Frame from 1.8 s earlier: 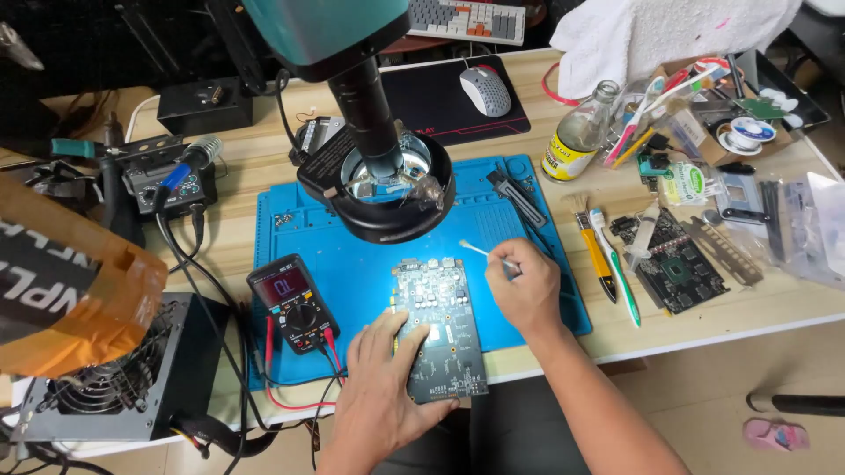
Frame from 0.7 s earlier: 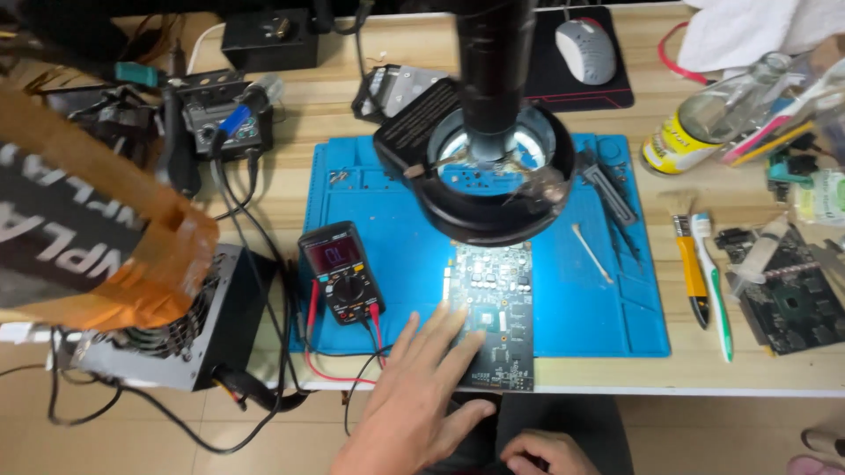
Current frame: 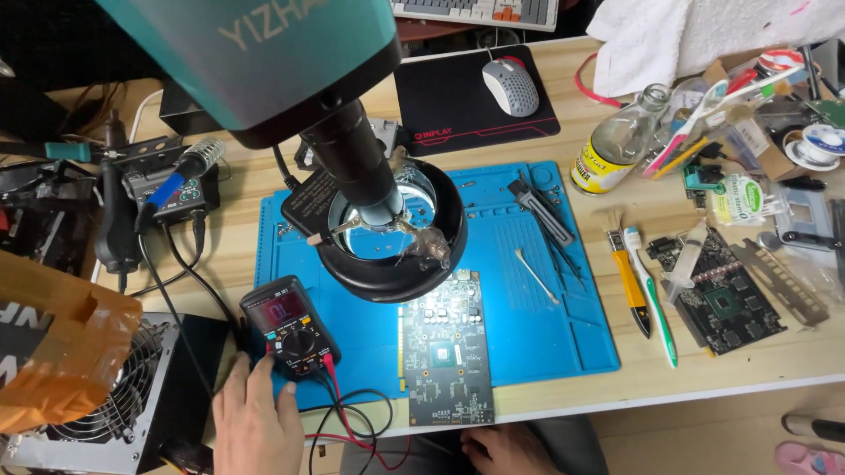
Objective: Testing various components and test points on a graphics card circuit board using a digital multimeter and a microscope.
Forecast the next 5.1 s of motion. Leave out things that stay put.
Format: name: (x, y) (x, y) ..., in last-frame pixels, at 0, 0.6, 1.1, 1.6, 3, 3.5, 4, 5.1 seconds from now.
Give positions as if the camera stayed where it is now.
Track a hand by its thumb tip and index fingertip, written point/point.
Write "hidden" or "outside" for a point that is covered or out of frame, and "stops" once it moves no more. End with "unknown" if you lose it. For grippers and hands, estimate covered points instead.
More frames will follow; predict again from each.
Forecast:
bare graphics card with gold connector: (445, 348) (445, 348) (445, 348) (445, 348) (439, 362) stops
red multimeter probe: (269, 351) (272, 361) (346, 451) (492, 422) (502, 389) stops
black multimeter probe: hidden hidden hidden (504, 441) (517, 398) (522, 401) stops
left hand: (287, 388)/(269, 358) (276, 391)/(263, 377) (356, 473)/(352, 450) (483, 461)/(498, 437) (441, 441)/(424, 392) (442, 446)/(426, 397) (443, 447)/(425, 397) (438, 442)/(427, 402)
right hand: (466, 451)/(465, 441) (474, 427)/(448, 456) outside (489, 445)/(474, 437) (458, 439)/(492, 419) (464, 447)/(496, 421) stops

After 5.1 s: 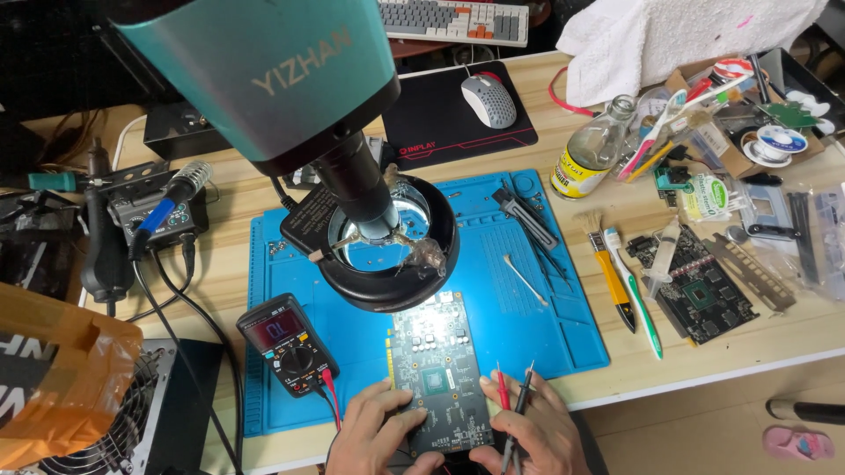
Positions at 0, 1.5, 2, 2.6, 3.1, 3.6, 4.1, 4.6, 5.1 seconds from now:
red multimeter probe: (503, 396) (503, 395) (504, 395) (504, 396) (503, 396) (503, 397) (503, 395) (503, 396) (539, 412)
black multimeter probe: (520, 404) (520, 401) (521, 402) (520, 401) (520, 401) (520, 402) (520, 402) (520, 401) (557, 424)
right hand: (470, 450)/(495, 424) (468, 447)/(493, 423) (469, 448)/(493, 425) (468, 449)/(492, 423) (470, 448)/(493, 422) (469, 448)/(492, 421) (468, 449)/(491, 421) (472, 449)/(493, 422) (528, 441)/(526, 429)

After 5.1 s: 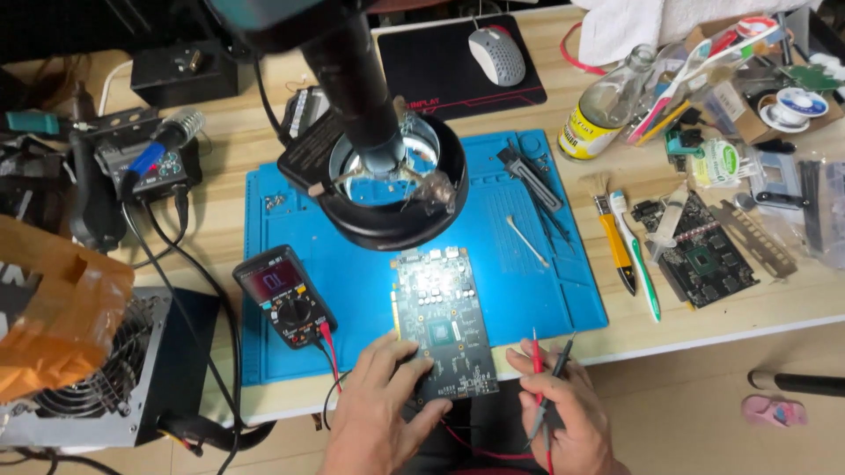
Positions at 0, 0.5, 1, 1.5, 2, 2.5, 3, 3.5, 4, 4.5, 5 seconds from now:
red multimeter probe: (537, 367) (494, 421) (493, 453) (493, 442) (483, 444) (484, 401) (522, 318) (509, 258) (508, 258) (497, 259) (495, 259)
black multimeter probe: (554, 379) (508, 424) (509, 448) (522, 437) (488, 461) (457, 396) hidden hidden hidden hidden hidden
left hand: (449, 403)/(428, 362) outside outside outside outside (506, 446)/(516, 438) (408, 264)/(423, 263) (407, 245)/(423, 244) (380, 282)/(392, 280) (377, 280)/(388, 276) (381, 276)/(391, 271)
right hand: (525, 394)/(523, 383) outside/(476, 435) outside/(488, 463) outside/(489, 456) outside/(479, 438) (488, 418)/(481, 397) (497, 318)/(499, 301) (503, 256)/(490, 256) (498, 255)/(485, 258) (483, 254)/(477, 265) (479, 256)/(474, 258)

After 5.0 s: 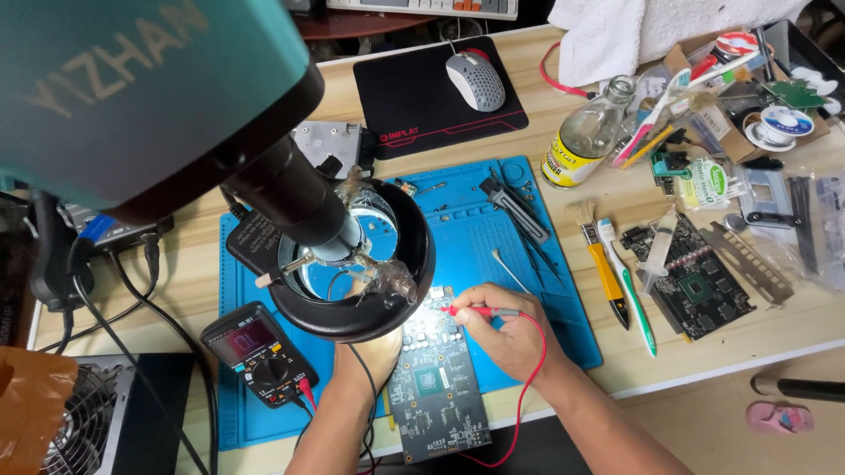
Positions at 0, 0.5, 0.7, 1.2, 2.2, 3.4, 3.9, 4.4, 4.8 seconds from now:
red multimeter probe: (479, 311) (475, 314) (470, 316) (465, 319) (464, 318) (226, 312) (515, 391) (506, 346) (491, 294)
black multimeter probe: hidden hidden hidden hidden hidden hidden (362, 344) (392, 339) (369, 310)
left hand: (363, 323)/(374, 315) (369, 326)/(377, 316) (369, 326)/(378, 317) (376, 324)/(383, 314) (403, 278)/(404, 267) (263, 362)/(255, 293) (389, 331)/(388, 319) (418, 335)/(427, 320) (396, 295)/(396, 279)
right hand: (461, 310)/(456, 311) (456, 317)/(451, 309) (453, 320)/(448, 313) (448, 321)/(443, 316) (443, 322)/(437, 313) (246, 370)/(223, 345) (533, 405)/(498, 365) (506, 341)/(488, 317) (469, 308)/(457, 293)

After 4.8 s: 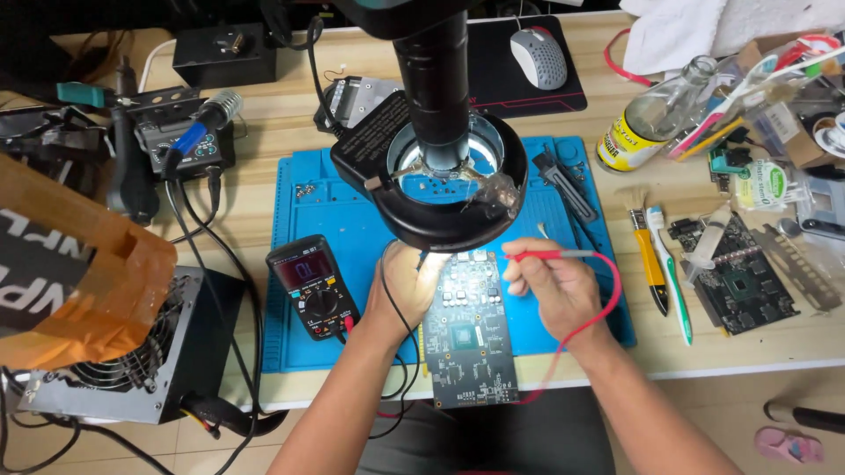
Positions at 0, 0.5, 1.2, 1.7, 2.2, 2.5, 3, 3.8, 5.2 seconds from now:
red multimeter probe: (545, 255) (517, 272) (510, 274) stops
right hand: (523, 264)/(511, 251) (493, 278)/(493, 270) (487, 280)/(489, 269) (487, 281)/(486, 270) (487, 281)/(487, 271) (486, 280)/(488, 270) (485, 281)/(487, 270) (486, 279)/(487, 271) (481, 275)/(479, 267)

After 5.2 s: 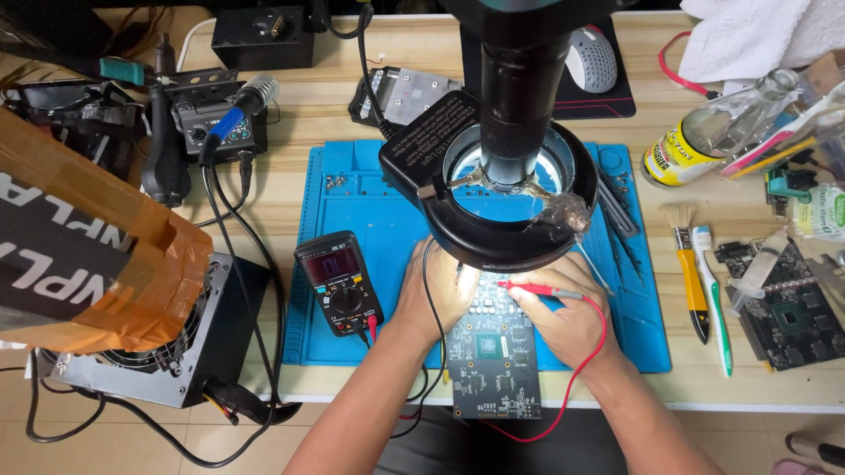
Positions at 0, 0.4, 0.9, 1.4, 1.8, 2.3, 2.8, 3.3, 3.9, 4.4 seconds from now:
right hand: (512, 285)/(511, 278) (514, 284)/(516, 277) (515, 285)/(516, 278) (514, 289)/(513, 277) (520, 285)/(519, 272) (522, 285)/(519, 271) (518, 286)/(515, 271) (519, 286)/(515, 273) (518, 287)/(515, 274) (530, 284)/(528, 270)

